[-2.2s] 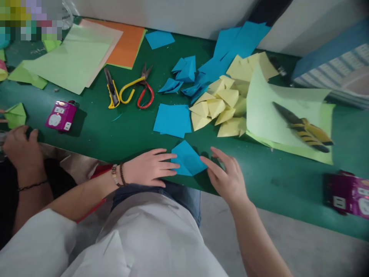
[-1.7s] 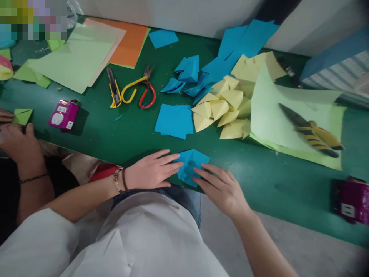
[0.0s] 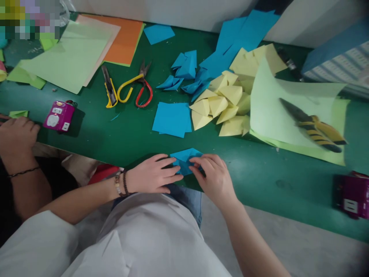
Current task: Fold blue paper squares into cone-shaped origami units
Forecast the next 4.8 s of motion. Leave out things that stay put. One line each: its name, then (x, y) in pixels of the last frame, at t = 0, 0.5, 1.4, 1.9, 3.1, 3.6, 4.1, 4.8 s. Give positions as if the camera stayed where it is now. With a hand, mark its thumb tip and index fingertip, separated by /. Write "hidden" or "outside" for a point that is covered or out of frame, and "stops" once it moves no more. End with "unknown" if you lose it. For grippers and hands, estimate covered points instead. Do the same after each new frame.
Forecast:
left hand: (170, 191)/(181, 177) (169, 194)/(182, 177) (171, 195)/(180, 177) (169, 195)/(182, 176) (168, 189)/(178, 171) (174, 188)/(177, 170) (174, 184)/(176, 166) (170, 188)/(175, 175)
right hand: (193, 165)/(190, 162) (193, 165)/(189, 162) (188, 190)/(187, 187) (207, 175)/(207, 174) (202, 175)/(195, 174) (197, 178)/(189, 175) (204, 174)/(194, 169) (192, 167)/(187, 163)

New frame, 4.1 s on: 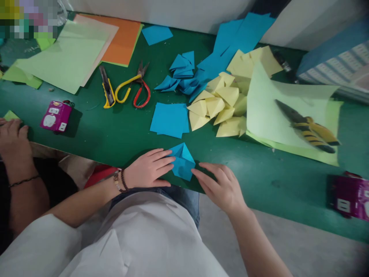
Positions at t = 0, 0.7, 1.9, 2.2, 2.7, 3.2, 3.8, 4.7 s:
left hand: (171, 185)/(173, 167) (167, 189)/(172, 175) (167, 191)/(179, 173) (166, 190)/(178, 173) (166, 191)/(179, 173) (167, 192)/(179, 173) (168, 189)/(178, 174) (169, 192)/(181, 165)
right hand: (201, 175)/(191, 169) (189, 167)/(185, 163) (189, 163)/(187, 162) (188, 163)/(187, 161) (188, 162)/(187, 160) (189, 163)/(187, 160) (188, 182)/(190, 177) (177, 175)/(175, 180)

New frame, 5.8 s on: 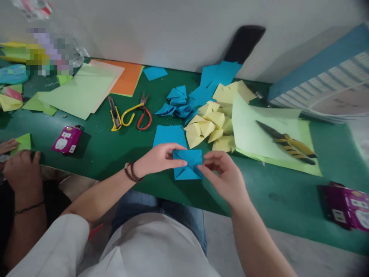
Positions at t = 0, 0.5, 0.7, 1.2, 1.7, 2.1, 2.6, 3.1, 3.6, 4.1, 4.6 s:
blue origami paper: (188, 165) (186, 133) (193, 137) (193, 152) (192, 148) (191, 147) (192, 146) (191, 147) (192, 148) (196, 149) (196, 153)
left hand: (189, 165)/(187, 153) (184, 125)/(185, 134) (188, 131)/(192, 138) (195, 144)/(197, 147) (191, 152)/(195, 144) (191, 155)/(192, 140) (193, 138)/(192, 140) (183, 132)/(190, 134) (189, 137)/(192, 134) (194, 140)/(195, 139) (192, 145)/(191, 144)
right hand: (198, 164)/(203, 158) (197, 140)/(200, 126) (202, 139)/(207, 124) (202, 147)/(198, 141) (204, 144)/(204, 134) (204, 144)/(204, 134) (201, 145)/(197, 139) (201, 148)/(190, 148) (201, 149)/(190, 143) (205, 145)/(199, 140) (203, 147)/(197, 144)

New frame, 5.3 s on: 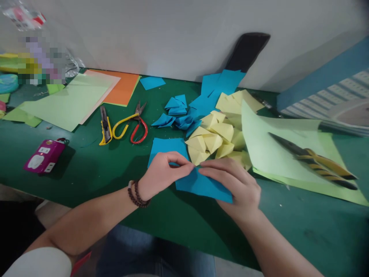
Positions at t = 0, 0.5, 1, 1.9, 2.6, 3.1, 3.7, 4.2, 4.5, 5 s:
blue origami paper: (202, 183) (199, 184) (198, 179) (199, 175) (202, 171) (200, 176) (198, 175) (198, 174) (199, 180) (193, 178)
left hand: (194, 165)/(192, 170) (194, 170)/(191, 172) (193, 163)/(197, 162) (187, 168)/(200, 145) (188, 170)/(205, 146) (192, 172)/(199, 145) (186, 165)/(198, 147) (182, 163)/(199, 156) (184, 165)/(206, 161) (191, 166)/(203, 158)
right hand: (208, 175)/(199, 173) (204, 176)/(197, 174) (204, 173)/(198, 171) (204, 175)/(195, 168) (199, 168)/(200, 162) (205, 168)/(201, 165) (215, 173)/(207, 171) (225, 176)/(210, 153) (202, 166)/(195, 160) (198, 169)/(193, 162)

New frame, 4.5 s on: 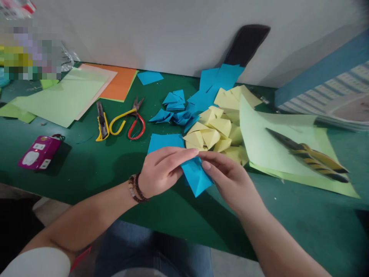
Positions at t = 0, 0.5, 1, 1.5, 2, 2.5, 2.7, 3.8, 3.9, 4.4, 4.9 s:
blue origami paper: (195, 174) (189, 173) (188, 178) (187, 178) (191, 171) (191, 177) (193, 177) (192, 167) (190, 167) (193, 172) (189, 160)
left hand: (181, 159)/(203, 154) (188, 161)/(199, 152) (188, 167)/(207, 157) (188, 165)/(203, 156) (180, 161)/(205, 147) (180, 164)/(210, 149) (183, 165)/(207, 150) (184, 154)/(183, 156) (182, 154)/(182, 157) (189, 160)/(186, 161) (181, 150)/(178, 154)
right hand: (198, 160)/(192, 154) (195, 163)/(190, 157) (195, 167)/(192, 161) (195, 167)/(192, 160) (197, 164)/(196, 157) (193, 164)/(190, 163) (195, 163)/(191, 162) (205, 156)/(200, 150) (199, 162)/(197, 155) (199, 162)/(193, 163) (198, 165)/(197, 149)

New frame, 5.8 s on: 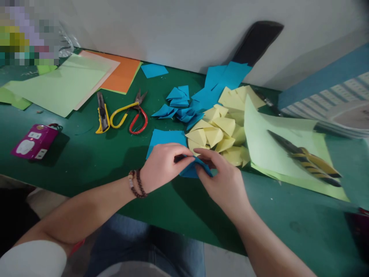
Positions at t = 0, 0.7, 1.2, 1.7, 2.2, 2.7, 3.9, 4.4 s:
left hand: (193, 157)/(195, 158) (196, 160)/(192, 150) (194, 161)/(188, 160) (199, 158)/(186, 159) (197, 154)/(189, 156) (197, 161)/(189, 155) (194, 148)/(184, 158) (195, 163)/(188, 161)
right hand: (199, 164)/(192, 152) (199, 158)/(203, 150) (196, 161)/(197, 155) (197, 162)/(195, 155) (196, 162)/(193, 155) (195, 161)/(193, 154) (194, 164)/(191, 156) (195, 162)/(194, 157)

